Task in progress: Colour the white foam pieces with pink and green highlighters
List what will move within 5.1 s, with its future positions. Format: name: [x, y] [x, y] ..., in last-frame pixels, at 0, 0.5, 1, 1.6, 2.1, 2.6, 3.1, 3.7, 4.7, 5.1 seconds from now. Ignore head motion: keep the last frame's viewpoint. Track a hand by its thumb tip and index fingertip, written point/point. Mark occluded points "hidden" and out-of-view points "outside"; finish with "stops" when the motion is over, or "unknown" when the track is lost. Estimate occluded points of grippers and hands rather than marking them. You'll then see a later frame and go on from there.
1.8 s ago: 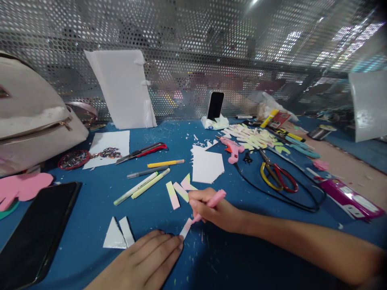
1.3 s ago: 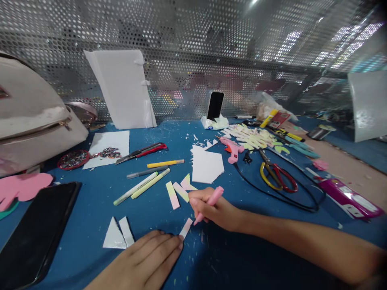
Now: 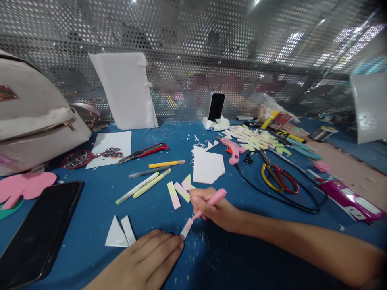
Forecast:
pink highlighter: [210, 204] [214, 205] [214, 204] [213, 205] [213, 205] [213, 205] [209, 210] stops
left hand: [167, 269]/[184, 248] [168, 276]/[186, 261] [168, 274]/[182, 254] [171, 273]/[182, 249] [171, 276]/[182, 250] [164, 265]/[186, 242] stops
right hand: [189, 198]/[201, 217] [195, 202]/[192, 210] [194, 201]/[191, 208] [201, 199]/[191, 207] [201, 198]/[190, 206] [199, 198]/[193, 207] [189, 203]/[200, 220] stops

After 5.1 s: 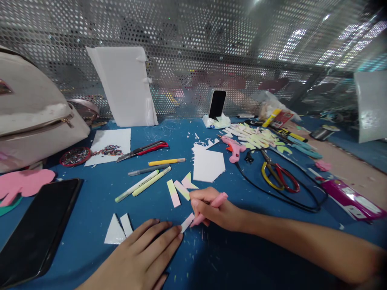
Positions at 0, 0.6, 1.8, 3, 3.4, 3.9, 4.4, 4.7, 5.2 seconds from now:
pink highlighter: [210, 209] [207, 209] [210, 207] [211, 205] [209, 203] [211, 202] stops
right hand: [189, 202]/[201, 220] [189, 203]/[199, 218] [189, 200]/[200, 218] [191, 195]/[202, 216] [191, 195]/[200, 213] [191, 194]/[202, 214] [191, 193]/[202, 213] [190, 191]/[200, 209] [193, 190]/[202, 212]

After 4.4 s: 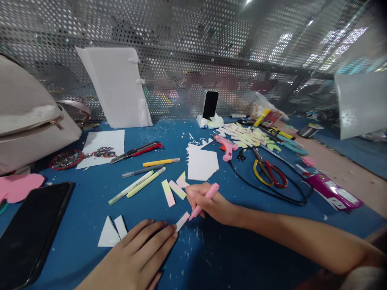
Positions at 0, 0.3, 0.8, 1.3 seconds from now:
right hand: [185, 192]/[197, 211] [184, 190]/[194, 207] [187, 189]/[196, 210] [196, 192]/[197, 208]

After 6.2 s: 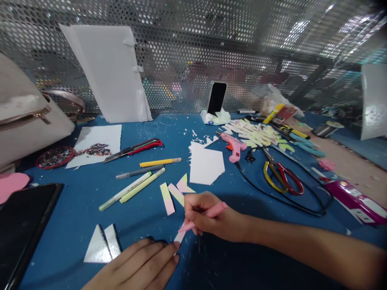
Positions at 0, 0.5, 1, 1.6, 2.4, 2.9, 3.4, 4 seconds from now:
pink highlighter: [204, 217] [206, 217] [206, 197] [208, 179] [198, 173] stops
white and green highlighter: [126, 190] [126, 190] [126, 190] [126, 190] [126, 190] [126, 190] [126, 190] [116, 198]
right hand: [182, 218]/[196, 227] [186, 217]/[198, 227] [194, 202]/[191, 189] [207, 187]/[197, 176] [205, 180]/[186, 168] [204, 180]/[187, 169] [203, 178]/[188, 175] [132, 203]/[127, 201]

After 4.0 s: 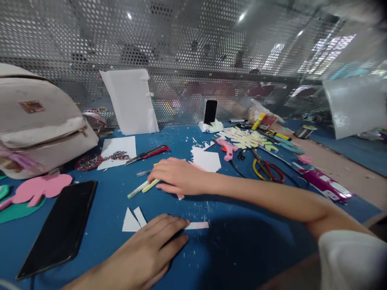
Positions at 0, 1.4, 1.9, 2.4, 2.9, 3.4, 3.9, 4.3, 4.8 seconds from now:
white and green highlighter: [141, 188] hidden hidden hidden hidden [216, 157] [217, 155] [224, 148] [235, 163]
white foam strip with pink end: [195, 226] [196, 226] [195, 223] [195, 222] [195, 222] [195, 223] [195, 223] [196, 224] [193, 216]
left hand: [168, 245]/[191, 240] [167, 246]/[191, 242] [165, 243]/[193, 233] [165, 242]/[192, 232] [164, 243]/[192, 232] [165, 240]/[191, 231] [164, 241]/[193, 231] [165, 242]/[193, 229] [164, 239]/[191, 228]
right hand: [156, 187]/[152, 186] [210, 164]/[209, 168] [209, 164]/[212, 169] [209, 166]/[210, 169] [207, 167]/[208, 166] [218, 163]/[210, 156] [223, 164]/[210, 149] [225, 153]/[217, 152] [236, 159]/[226, 158]

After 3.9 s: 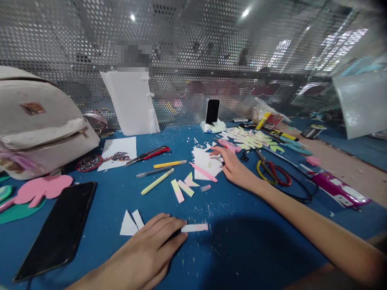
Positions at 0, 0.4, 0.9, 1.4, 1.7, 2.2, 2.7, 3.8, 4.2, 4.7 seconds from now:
white and green highlighter: [219, 156] [226, 150] [237, 165] [218, 197] [217, 195] [209, 201] stops
white foam strip with pink end: [195, 228] [196, 230] [193, 221] [188, 215] stops
left hand: [162, 247]/[192, 237] [163, 247]/[192, 235] [163, 245]/[190, 233] [164, 243]/[188, 228] [170, 241]/[187, 229] unknown
right hand: [225, 166]/[211, 150] [227, 154]/[219, 154] [238, 162]/[227, 161] [211, 188]/[196, 192] [209, 185]/[201, 200] [194, 198]/[201, 206] [192, 201]/[202, 208] [192, 203]/[201, 209] stops

